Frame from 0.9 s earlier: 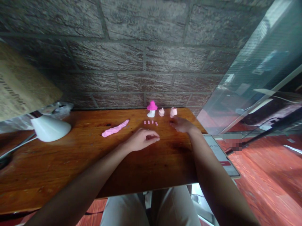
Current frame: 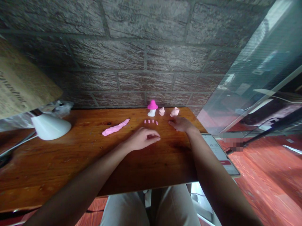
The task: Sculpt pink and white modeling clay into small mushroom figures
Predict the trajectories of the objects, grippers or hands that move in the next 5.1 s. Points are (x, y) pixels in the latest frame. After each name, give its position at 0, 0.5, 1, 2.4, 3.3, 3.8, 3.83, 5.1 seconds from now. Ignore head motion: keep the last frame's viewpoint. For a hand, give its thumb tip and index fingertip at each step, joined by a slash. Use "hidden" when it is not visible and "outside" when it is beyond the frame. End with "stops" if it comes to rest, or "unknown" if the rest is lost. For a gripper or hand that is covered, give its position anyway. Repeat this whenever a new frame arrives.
pale pink clay cup-shaped figure: (175, 112) (175, 112) (175, 112) (179, 110) (140, 118) (144, 120) (144, 120) (146, 121)
left hand: (160, 140)/(160, 140) (160, 140)/(160, 140) (160, 140)/(160, 141) (160, 140)/(160, 140) (152, 123)/(150, 115) (152, 125)/(151, 118) (152, 125)/(151, 118) (149, 126)/(150, 120)
right hand: (169, 123)/(171, 120) (168, 122)/(172, 120) (172, 116)/(174, 117) (179, 112)/(183, 108) (153, 119)/(153, 107) (151, 126)/(146, 120) (151, 126)/(146, 120) (149, 125)/(148, 124)

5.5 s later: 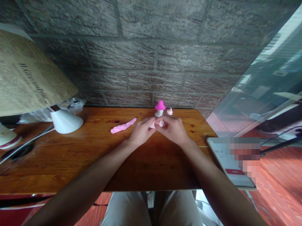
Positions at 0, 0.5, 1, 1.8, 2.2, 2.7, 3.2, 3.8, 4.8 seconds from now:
pale pink clay cup-shaped figure: (157, 124) (156, 123) (155, 123) (152, 123) (152, 124) (151, 123) (148, 120) (154, 119) (154, 123)
left hand: (155, 127)/(158, 123) (153, 126)/(155, 124) (154, 126)/(156, 121) (158, 127)/(155, 125) (158, 128)/(157, 124) (158, 126)/(155, 124) (159, 124)/(155, 124) (160, 127)/(158, 124) (161, 129)/(158, 129)
right hand: (157, 124)/(156, 125) (156, 126)/(154, 125) (158, 128)/(155, 122) (156, 128)/(154, 122) (154, 127)/(152, 119) (155, 127)/(152, 120) (157, 122)/(157, 112) (161, 119)/(158, 111) (157, 124)/(153, 120)

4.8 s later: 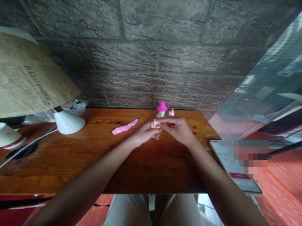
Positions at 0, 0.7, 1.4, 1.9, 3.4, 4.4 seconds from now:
left hand: (163, 130)/(159, 130) (162, 131)/(159, 130) (162, 131)/(160, 130) (161, 131)/(160, 131) (165, 130)/(162, 122) (160, 122)/(156, 116)
right hand: (159, 125)/(155, 121) (159, 125)/(156, 121) (160, 125)/(156, 121) (158, 127)/(153, 121) (162, 125)/(160, 116) (163, 121)/(161, 119)

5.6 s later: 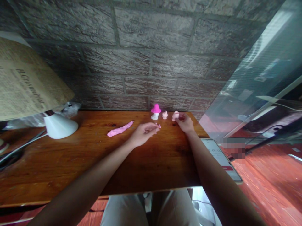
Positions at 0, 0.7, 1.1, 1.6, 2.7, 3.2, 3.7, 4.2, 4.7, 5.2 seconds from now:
long pink clay strip: (120, 130) (120, 130) (120, 130) (120, 130) (120, 130) (120, 130) (120, 130) (131, 120) (151, 125) (153, 115)
left hand: (160, 130)/(160, 129) (160, 131)/(160, 131) (160, 132)/(160, 133) (160, 132)/(159, 135) (159, 134)/(159, 136) (159, 134)/(159, 136) (148, 122)/(142, 129) (133, 122)/(129, 125) (151, 128)/(150, 126) (148, 120)/(146, 123)

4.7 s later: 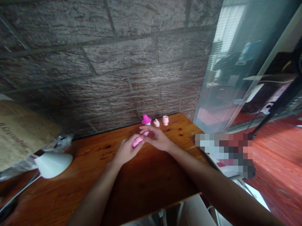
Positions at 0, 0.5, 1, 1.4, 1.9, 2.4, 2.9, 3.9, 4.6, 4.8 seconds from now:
long pink clay strip: (139, 139) (138, 130) (140, 129) (128, 132) (127, 137) (127, 138) (122, 142) stops
left hand: (143, 141)/(142, 139) (138, 134)/(138, 137) (136, 132)/(138, 138) (128, 133)/(127, 136) (129, 138)/(125, 135) (134, 134)/(133, 130) (146, 140)/(146, 134) (145, 139)/(145, 135) (144, 137)/(145, 133) (143, 137)/(145, 133)
right hand: (141, 137)/(139, 130) (148, 123)/(148, 127) (149, 127)/(146, 125) (152, 136)/(151, 138) (152, 134)/(150, 135) (150, 134)/(150, 135) (144, 136)/(143, 131) (144, 135)/(143, 135) (144, 134)/(143, 135) (143, 134)/(143, 137)

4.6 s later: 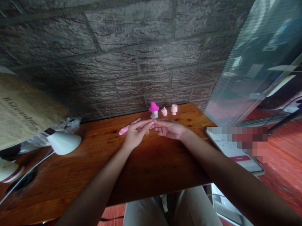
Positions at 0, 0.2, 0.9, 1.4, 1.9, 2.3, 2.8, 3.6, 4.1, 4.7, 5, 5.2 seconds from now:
small pink clay piece: (153, 123) (153, 124) (149, 125) (150, 122) stops
left hand: (152, 125)/(153, 121) (151, 124)/(153, 121) (148, 123)/(152, 127) (150, 123)/(152, 126) (147, 119)/(151, 122) (147, 119)/(148, 125) (147, 119)/(147, 126) (148, 120)/(148, 123) (150, 122)/(149, 121) (148, 120)/(149, 122) stops

